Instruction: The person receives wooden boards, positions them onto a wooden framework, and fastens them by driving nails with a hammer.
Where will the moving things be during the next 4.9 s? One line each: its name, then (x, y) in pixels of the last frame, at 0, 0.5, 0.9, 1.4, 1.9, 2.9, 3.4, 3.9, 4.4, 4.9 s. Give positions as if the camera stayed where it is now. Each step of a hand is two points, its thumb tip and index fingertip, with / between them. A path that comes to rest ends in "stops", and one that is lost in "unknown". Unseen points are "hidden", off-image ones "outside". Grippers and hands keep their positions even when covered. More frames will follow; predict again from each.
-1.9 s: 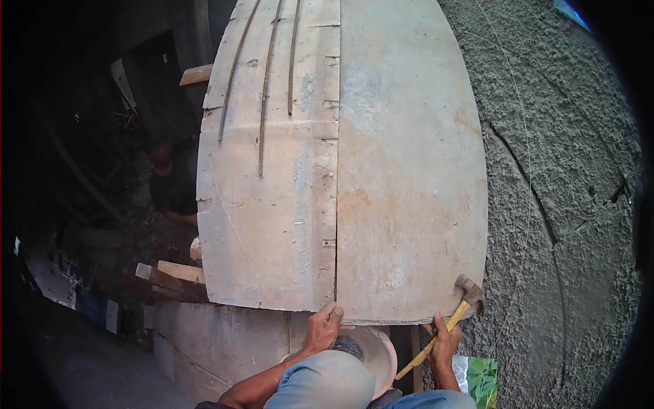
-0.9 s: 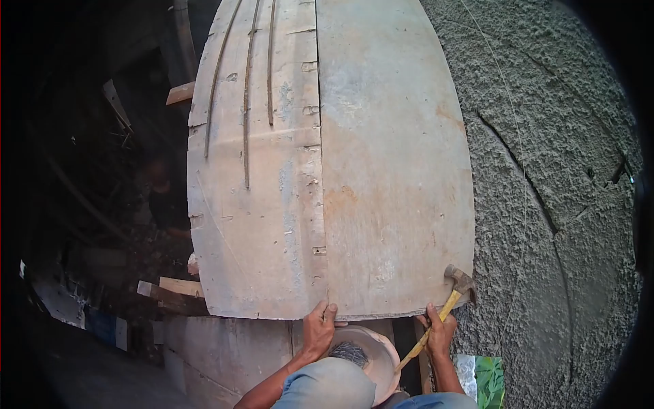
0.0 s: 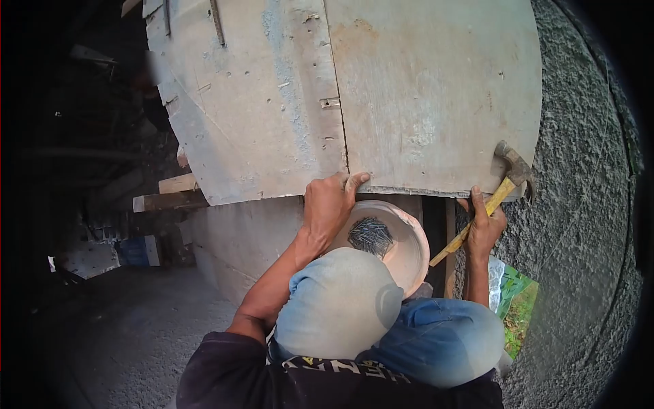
claw hammer with yellow handle: (495, 200) (487, 186) (528, 176) (539, 8) (537, 27) (561, 113) (526, 177) (511, 185) (511, 177) (508, 171)
smooth rust-stained plywood board: (429, 26) (427, 19) (413, 1) stops
left hand: (363, 177)/(346, 189) (387, 160)/(368, 149) (472, 120)/(469, 56) (471, 117)/(472, 54) (467, 115)/(468, 58) (463, 186)/(487, 134) (460, 196)/(489, 140) (459, 194)/(490, 141) (500, 91)/(513, 63) (496, 89)/(511, 62)
right hand: (478, 188)/(473, 204) (470, 182)/(463, 189) (521, 184)/(509, 202) (536, 20)/(537, 40) (533, 46)/(538, 60) (557, 149)/(551, 158) (515, 202)/(516, 210) (500, 205)/(502, 212) (502, 200)/(503, 206) (498, 192)/(501, 198)

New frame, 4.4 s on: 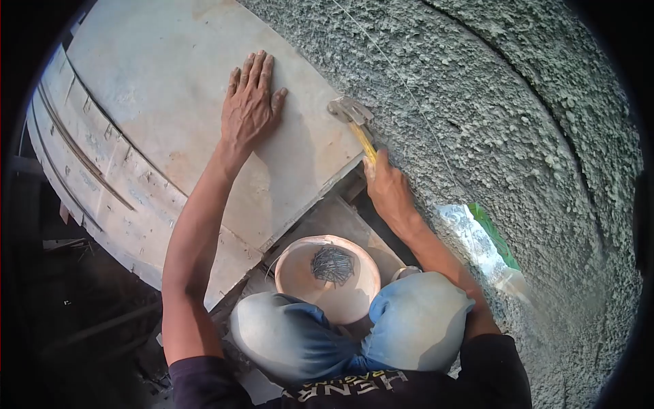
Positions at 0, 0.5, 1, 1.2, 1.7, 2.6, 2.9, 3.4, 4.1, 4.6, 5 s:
claw hammer with yellow handle: (362, 136) (360, 132) (348, 116) (334, 94) outside (226, 2) (248, 31) (316, 85) (357, 142) (381, 163) (398, 213)
left hand: (284, 86)/(270, 55) (282, 88)/(270, 55) (273, 83)/(258, 52) (256, 57)/(230, 32) (258, 49)/(228, 26) (190, 118)/(160, 96) (194, 123)/(166, 99) (199, 135)/(172, 111) (273, 178)/(257, 143) (315, 273)/(311, 266) (325, 264)/(324, 253)
right hand: (368, 165)/(380, 165) (365, 159)/(378, 158) (357, 141)/(369, 138) (348, 124)/(361, 123) outside (236, 17)/(252, 13) (266, 46)/(285, 44) (329, 115)/(343, 114) (363, 170)/(376, 171) (385, 191)/(395, 194) (400, 234)/(406, 236)

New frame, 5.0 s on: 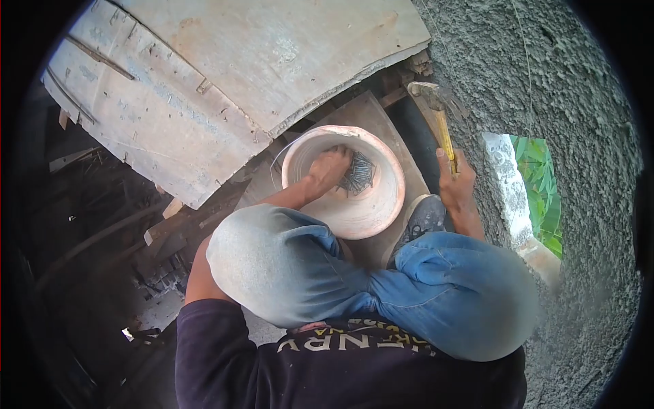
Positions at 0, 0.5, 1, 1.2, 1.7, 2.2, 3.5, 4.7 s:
claw hammer with yellow handle: (442, 127) (424, 142) (427, 147) (429, 143) (422, 144) (428, 145) (458, 98) (451, 57)
steel nail: hidden hidden (348, 165) (357, 127) hidden hidden outside (399, 8)
left hand: (342, 167)/(343, 155) (347, 165)/(348, 156) (348, 168)/(350, 167) (358, 133)/(361, 124) (348, 174)/(347, 168) (357, 180)/(365, 175) (394, 2)/outside outside
right hand: (440, 151)/(444, 156) (428, 162)/(433, 170) (426, 168)/(431, 176) (430, 165)/(434, 174) (425, 168)/(430, 177) (428, 167)/(436, 176) (451, 127)/(453, 136) (442, 82)/(453, 78)

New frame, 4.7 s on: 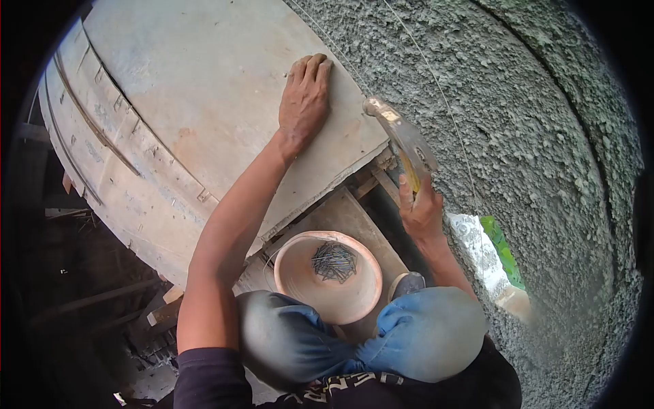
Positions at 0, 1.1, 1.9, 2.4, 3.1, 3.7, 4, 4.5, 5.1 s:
claw hammer with yellow handle: (407, 158) (448, 174) (440, 148) (428, 160) (401, 188) (413, 196) (409, 196) (393, 196) (345, 179)
steel nail: hidden hidden hidden hidden hidden hidden hidden (299, 237) (272, 174)
left hand: (318, 85)/(328, 62) (318, 79)/(323, 63) (317, 79)/(322, 62) (315, 79)/(322, 61) (321, 271)/(318, 266) (349, 275)/(352, 268) (347, 277)/(347, 272) (297, 243)/(295, 231) (273, 180)/(273, 174)
right hand: (401, 184)/(410, 178) (410, 198)/(420, 194) (413, 192)/(416, 192) (400, 181)/(403, 183) (399, 211)/(402, 218) (408, 222)/(408, 229) (405, 224)/(406, 232) (398, 225)/(400, 227) (357, 207)/(367, 210)

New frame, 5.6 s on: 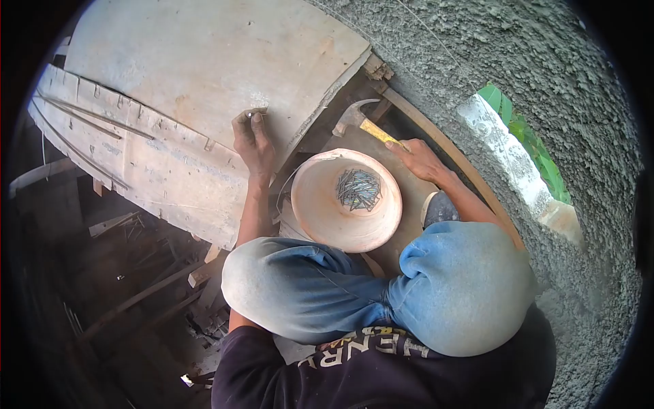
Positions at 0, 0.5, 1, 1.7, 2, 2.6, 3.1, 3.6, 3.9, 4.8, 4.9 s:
claw hammer with yellow handle: (373, 129) (334, 113) (328, 121) (393, 122) (296, 124) (268, 105) (311, 73) (336, 103) (297, 75) (340, 113) (295, 126)
steel nail: (260, 110) (257, 110) (248, 139) (255, 131) stops
left hand: (256, 114)/(257, 111) (257, 115)/(256, 113) (250, 138)/(249, 136) (252, 135)/(251, 132) (253, 136)/(250, 131) (246, 142)/(234, 130) (225, 140)/(206, 127) unknown
right hand: (385, 144)/(398, 159) (337, 120)/(359, 138) (338, 132)/(362, 140) (399, 143)/(409, 149) (308, 144)/(326, 138) (283, 136)/(309, 129) (294, 128)/(318, 124) (298, 140)/(321, 130) (283, 139)/(303, 129) (300, 139)/(320, 122) (309, 131)/(330, 117)

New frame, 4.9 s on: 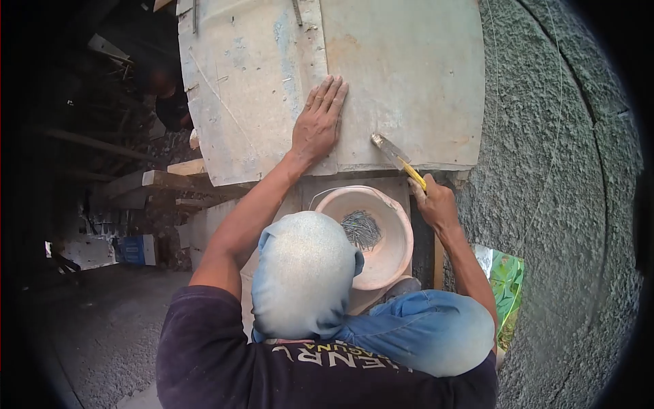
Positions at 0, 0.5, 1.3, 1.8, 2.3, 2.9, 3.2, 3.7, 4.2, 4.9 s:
claw hammer with yellow handle: (406, 168) (425, 171) (439, 207) (452, 196) outside hidden hidden hidden hidden hidden
left hand: (337, 113)/(346, 84) (341, 128)/(348, 106) (369, 232)/(375, 226) (368, 236)/(378, 231) outside outside unknown
right hand: (415, 184)/(430, 188) (426, 192)/(432, 201) (439, 227)/(439, 236) (449, 216)/(447, 229) (487, 12)/(483, 30) unknown

